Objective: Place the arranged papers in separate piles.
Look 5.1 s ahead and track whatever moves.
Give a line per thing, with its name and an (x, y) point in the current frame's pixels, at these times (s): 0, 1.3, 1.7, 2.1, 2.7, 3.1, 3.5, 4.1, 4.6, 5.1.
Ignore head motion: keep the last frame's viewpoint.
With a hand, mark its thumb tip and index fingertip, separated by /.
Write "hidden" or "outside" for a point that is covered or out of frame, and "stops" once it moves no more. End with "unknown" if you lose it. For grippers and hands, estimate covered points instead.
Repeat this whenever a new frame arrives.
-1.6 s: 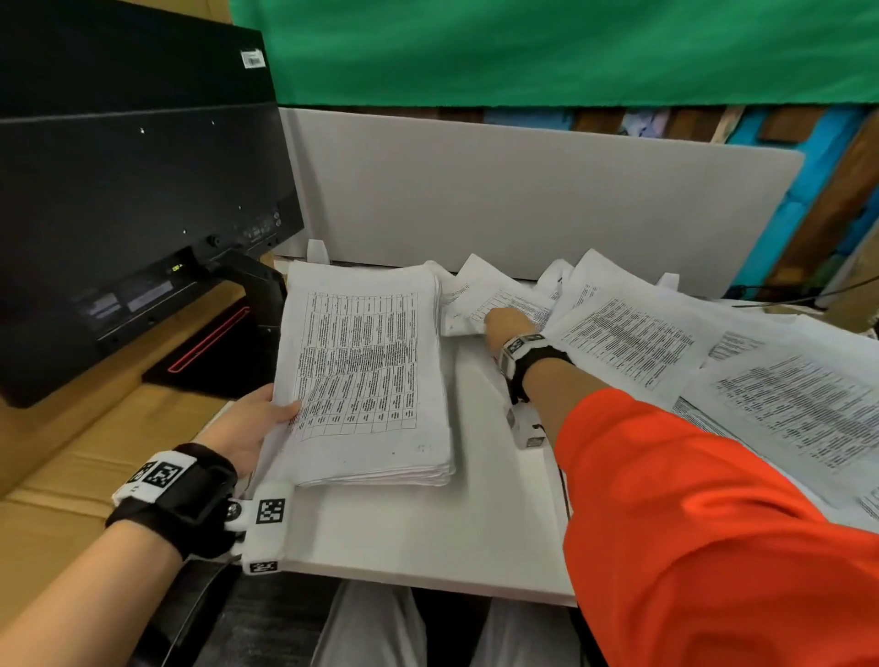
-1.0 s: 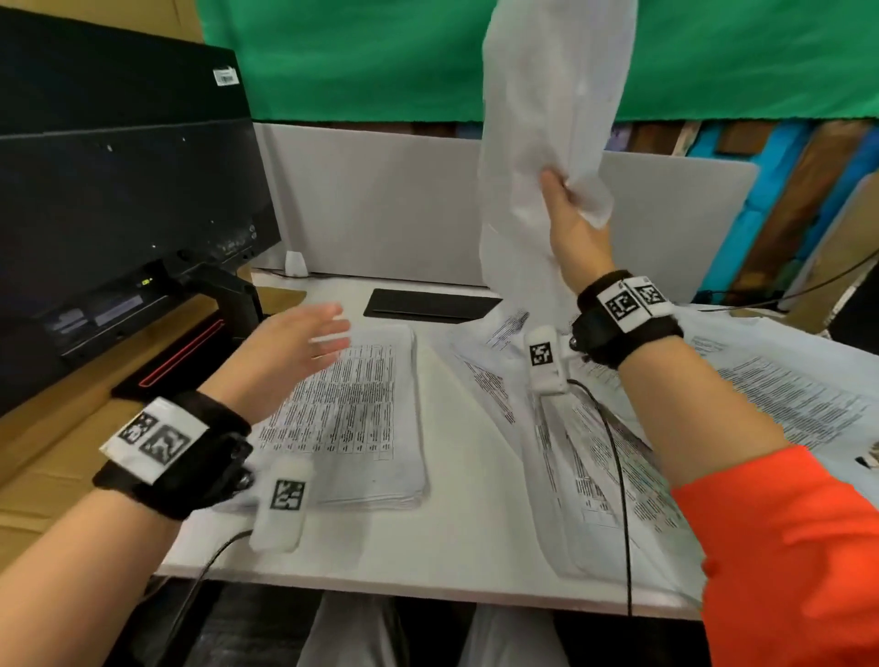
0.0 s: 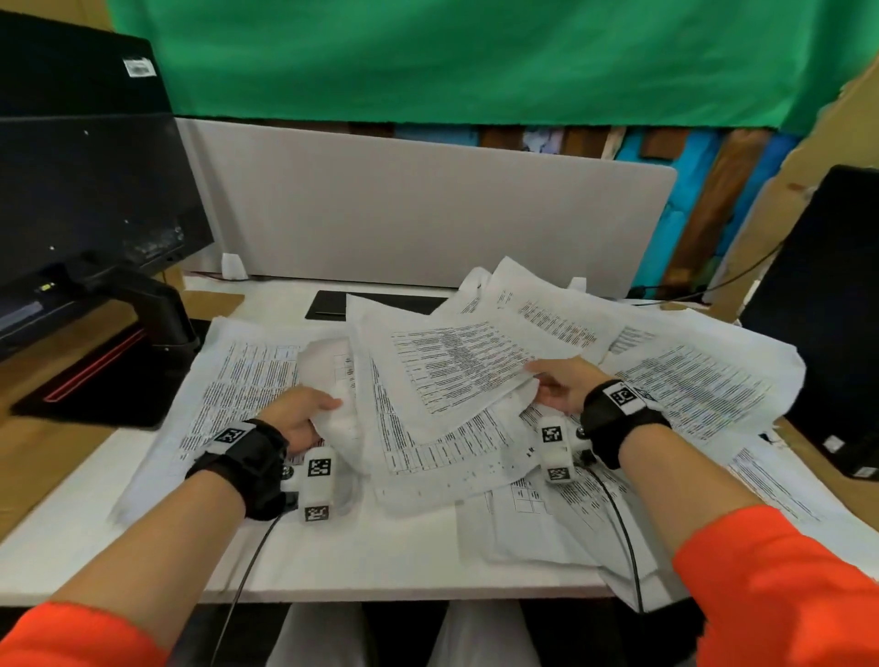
bundle of printed sheets: (439, 392) (441, 381) (431, 363) (475, 323) (483, 306) (473, 294) (411, 351) (407, 377) (403, 379) (409, 371)
left hand: (335, 413)/(343, 398) (368, 388)/(366, 389) (383, 394)/(389, 406) (375, 345)/(396, 346) (447, 275)/(426, 250) (456, 333)/(429, 325) (370, 378)/(375, 374) (357, 402)/(367, 394) (372, 373)/(377, 382) (368, 402)/(372, 388)
right hand: (526, 374)/(531, 373) (498, 372)/(498, 374) (502, 370)/(508, 363) (531, 342)/(534, 304) (519, 289)/(530, 265) (496, 345)/(507, 328) (567, 358)/(578, 363) (518, 357)/(509, 341) (484, 409)/(452, 398) (543, 413)/(556, 380)

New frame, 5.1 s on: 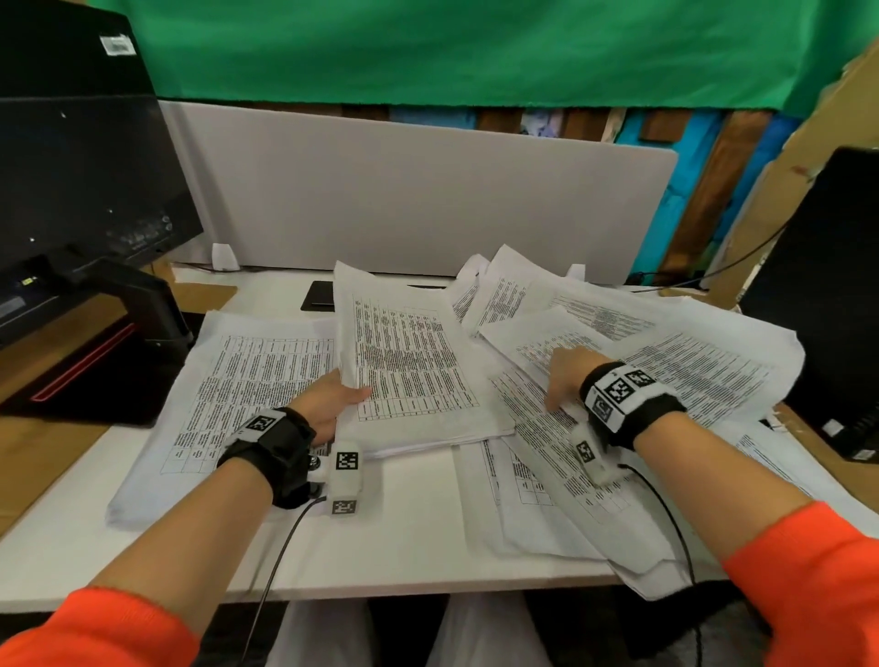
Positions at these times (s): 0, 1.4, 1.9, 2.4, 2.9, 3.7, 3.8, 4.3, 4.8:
bundle of printed sheets: (409, 363) (409, 356) (388, 336) (408, 338) (434, 320) (499, 274) (504, 239) (496, 259) (478, 358)
left hand: (369, 395)/(372, 381) (363, 391)/(359, 375) (355, 385)/(353, 367) (363, 384)/(368, 367) (373, 360)/(380, 357) (465, 175)/(438, 164) (473, 144)/(458, 120) (458, 240)/(440, 232) (431, 305)/(416, 342)
right hand: (546, 403)/(558, 369) (555, 350)/(528, 341) (572, 388)/(588, 385) (593, 364)/(590, 358) (558, 351)/(547, 350) (550, 175)/(549, 162) (542, 129)/(555, 130) (516, 270)/(525, 257) (512, 341)/(508, 347)

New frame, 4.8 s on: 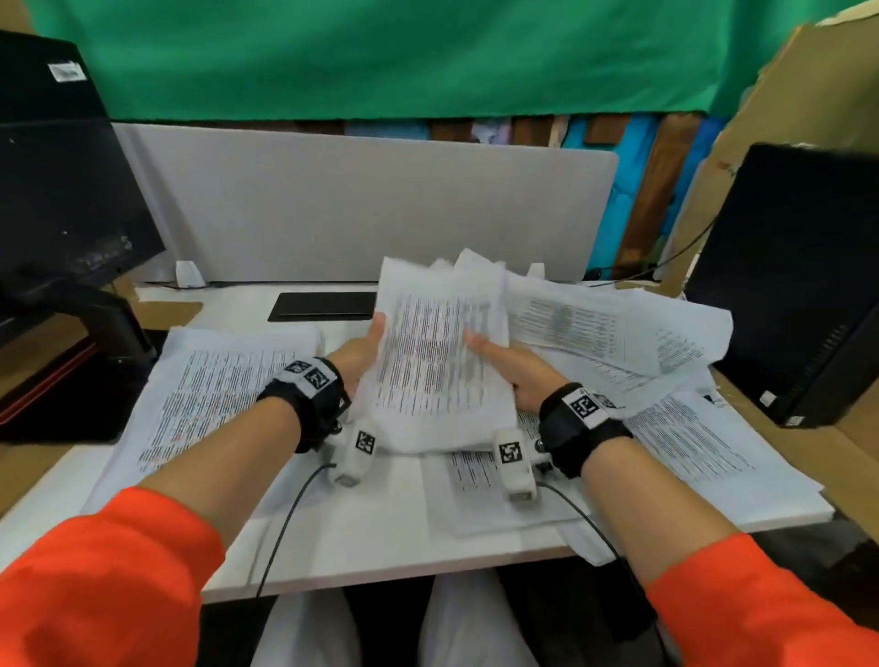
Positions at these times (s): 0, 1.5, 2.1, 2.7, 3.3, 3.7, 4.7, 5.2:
bundle of printed sheets: (437, 355) (518, 350) (467, 388) (458, 366) (462, 359) (458, 373) (491, 338) (504, 285)
left hand: (387, 308)/(379, 345) (449, 402)/(428, 402) (357, 144)/(348, 133) (349, 145)/(366, 128) (394, 369)/(405, 364) (400, 390)/(393, 387) (444, 292)/(434, 286) (455, 296)/(440, 298)
right hand: (465, 336)/(465, 343) (552, 381)/(552, 378) (518, 365)/(525, 376) (509, 397)/(520, 401) (526, 414)/(529, 416) (495, 368)/(513, 386) (496, 318)/(506, 292) (493, 323)/(498, 308)

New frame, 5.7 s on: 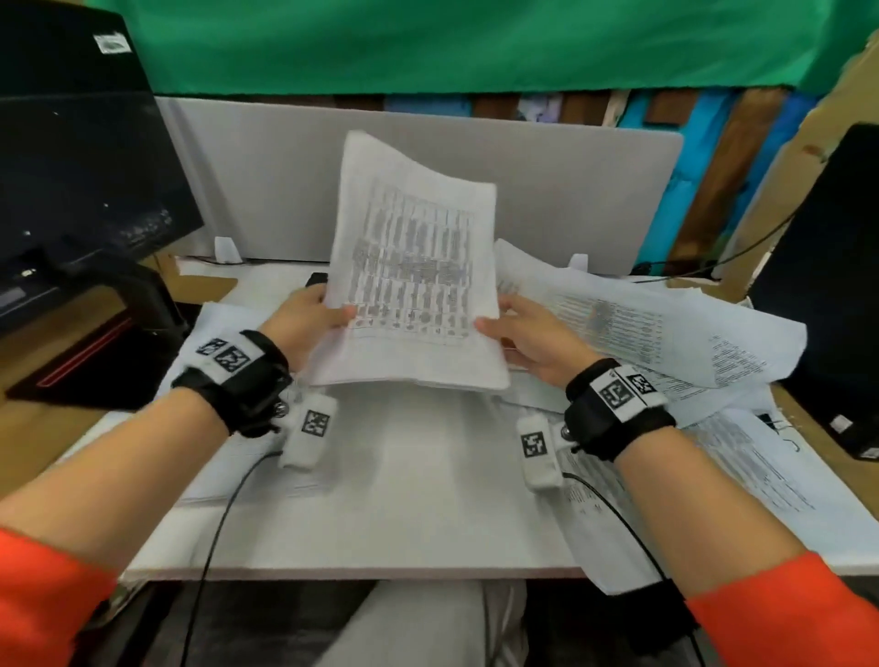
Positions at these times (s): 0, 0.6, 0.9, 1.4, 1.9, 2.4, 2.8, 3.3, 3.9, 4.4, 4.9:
bundle of printed sheets: (415, 268) (254, 390) (226, 377) stops
bundle of printed sheets: (611, 323) (611, 323) (591, 317) (435, 416) (431, 315) (416, 345) (415, 343) (420, 344) (413, 340) (418, 347) (403, 343)
left hand: (354, 310)/(355, 300) (187, 402)/(153, 346) (362, 308)/(371, 311) (374, 298)/(408, 327) (357, 302)/(390, 317) (369, 361)/(385, 338) (367, 361)/(382, 348) (363, 323)/(383, 338) (372, 353)/(377, 328) (368, 348)/(377, 334) (373, 349)/(370, 318)
right hand: (476, 321)/(473, 307) (519, 329)/(528, 328) (544, 315)/(532, 319) (488, 358)/(481, 363) (520, 305)/(506, 285) (558, 323)/(607, 325) (595, 311)/(586, 340) (464, 370)/(466, 367) (533, 391)/(530, 326) (475, 311)/(447, 290) (454, 392)/(470, 326)

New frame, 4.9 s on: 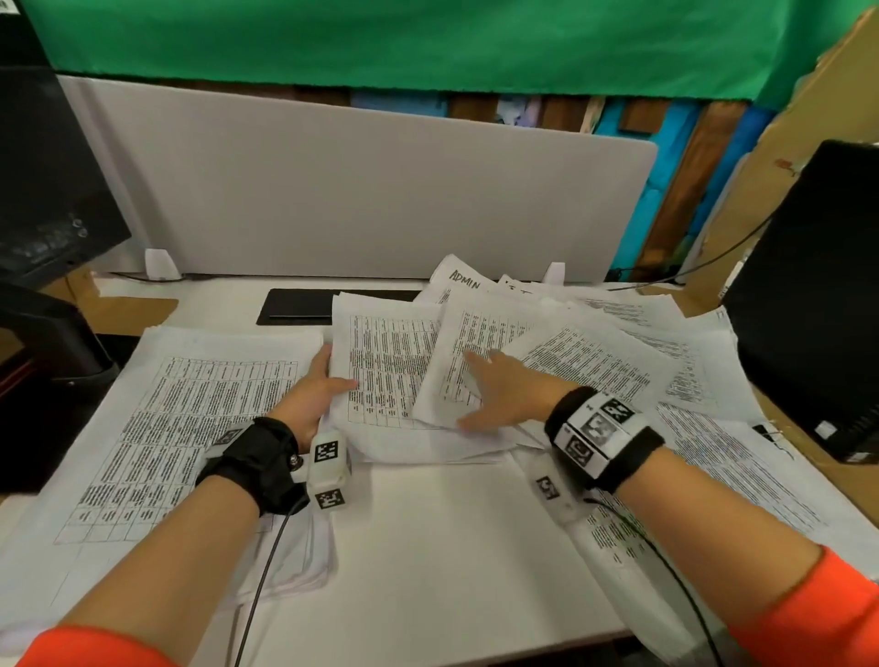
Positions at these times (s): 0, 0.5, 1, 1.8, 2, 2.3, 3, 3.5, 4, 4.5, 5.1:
bundle of printed sheets: (391, 374) (390, 376) (408, 378) (410, 372) (414, 379) (418, 379) (414, 363) (407, 369) (417, 385) (424, 383) (430, 371)
left hand: (357, 383)/(349, 345) (350, 378)/(340, 342) (348, 376)/(338, 340) (346, 365)/(355, 343) (350, 367)/(365, 366) (351, 359)/(371, 365) (339, 392)/(358, 368) (344, 358)/(344, 345) (346, 371)/(353, 356) (345, 384)/(345, 354) (344, 381)/(343, 354)
right hand: (455, 428)/(464, 349) (532, 376)/(480, 354) (489, 382)/(463, 362) (568, 331)/(567, 331) (504, 325)/(470, 314) (499, 397)/(449, 380) (549, 299)/(525, 287) (382, 389)/(382, 394) (598, 370)/(614, 358) (610, 285)/(602, 297) (489, 334)/(494, 343)

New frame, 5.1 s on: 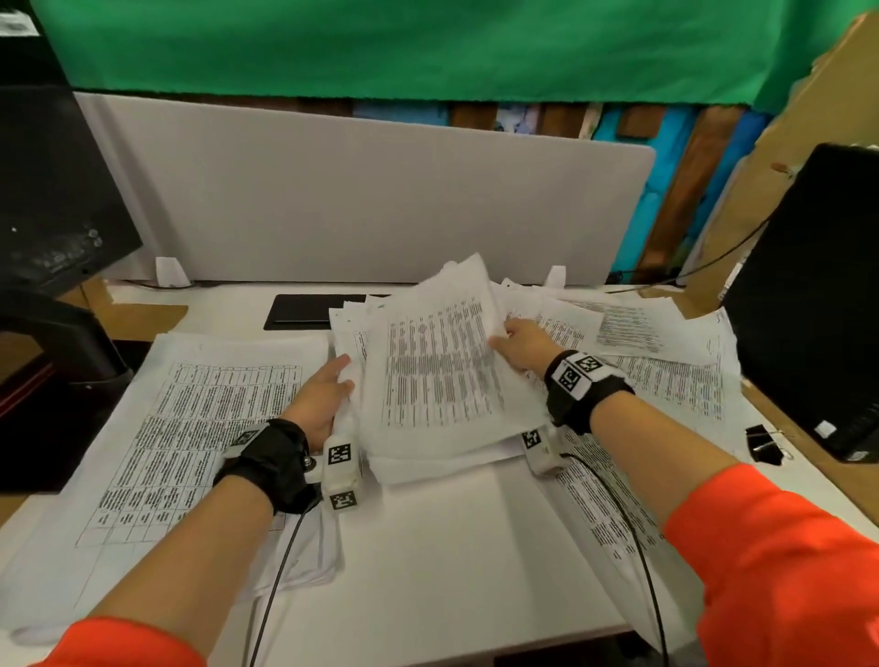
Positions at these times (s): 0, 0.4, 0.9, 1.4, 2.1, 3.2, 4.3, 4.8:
bundle of printed sheets: (433, 374) (435, 355) (437, 352) (513, 184) (485, 262) (473, 385) (489, 384) (483, 385)
single printed sheet: hidden hidden hidden hidden hidden hidden (491, 369) (446, 261)
left hand: (349, 384)/(348, 358) (347, 391)/(348, 353) (364, 379)/(371, 361) (408, 218)/(380, 184) (413, 201)/(422, 198) (406, 368)/(401, 381) (422, 344)/(423, 348) (336, 210)/(325, 211)
right hand: (490, 337)/(495, 346) (501, 349)/(504, 357) (498, 368)/(505, 342) (551, 244)/(549, 228) (562, 218)/(562, 195) (512, 416)/(508, 407) (532, 409)/(524, 396) (539, 410)/(531, 398)

